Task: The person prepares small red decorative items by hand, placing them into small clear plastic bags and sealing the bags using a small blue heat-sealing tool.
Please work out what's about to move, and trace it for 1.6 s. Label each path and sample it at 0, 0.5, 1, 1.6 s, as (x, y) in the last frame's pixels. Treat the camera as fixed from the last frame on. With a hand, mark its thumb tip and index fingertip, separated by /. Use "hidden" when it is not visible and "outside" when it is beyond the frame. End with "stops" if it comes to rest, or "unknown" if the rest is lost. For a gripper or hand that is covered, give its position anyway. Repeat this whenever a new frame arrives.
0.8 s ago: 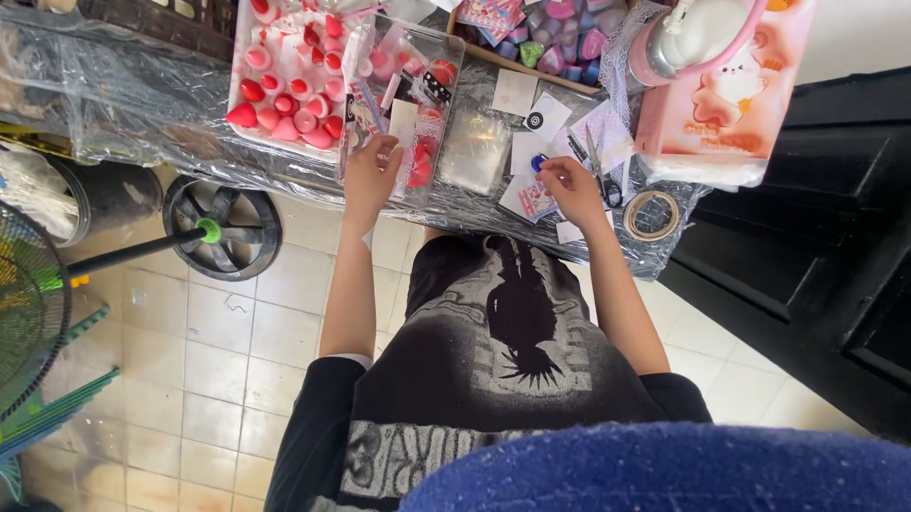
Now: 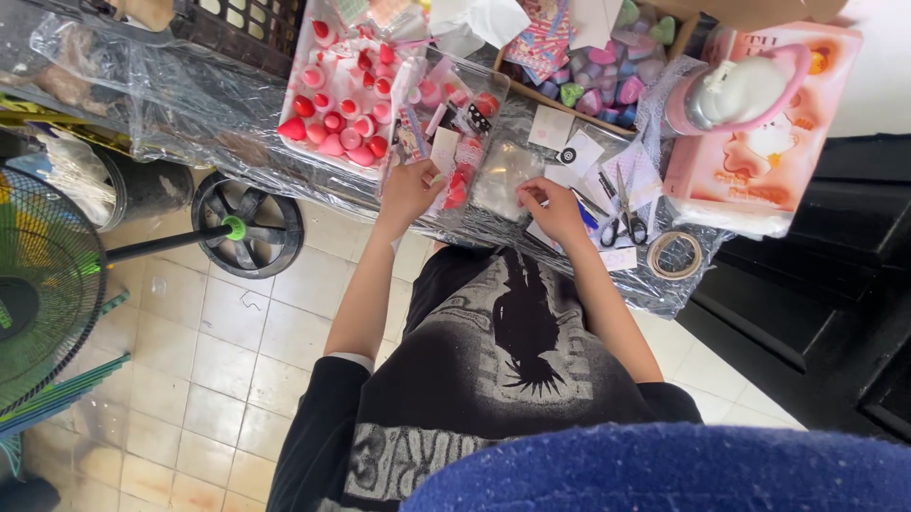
small clear packet with printed card: (410, 138) (453, 205) stops
small pink-red decorative item: (382, 111) (382, 111) (482, 103) hidden
left hand: (446, 179)/(437, 174) (390, 139)/(388, 134) (474, 112)/(478, 108) (494, 161)/(481, 158)
right hand: (520, 194)/(522, 190) (505, 174)/(506, 169) (554, 189)/(598, 164) (567, 173)/(574, 154)

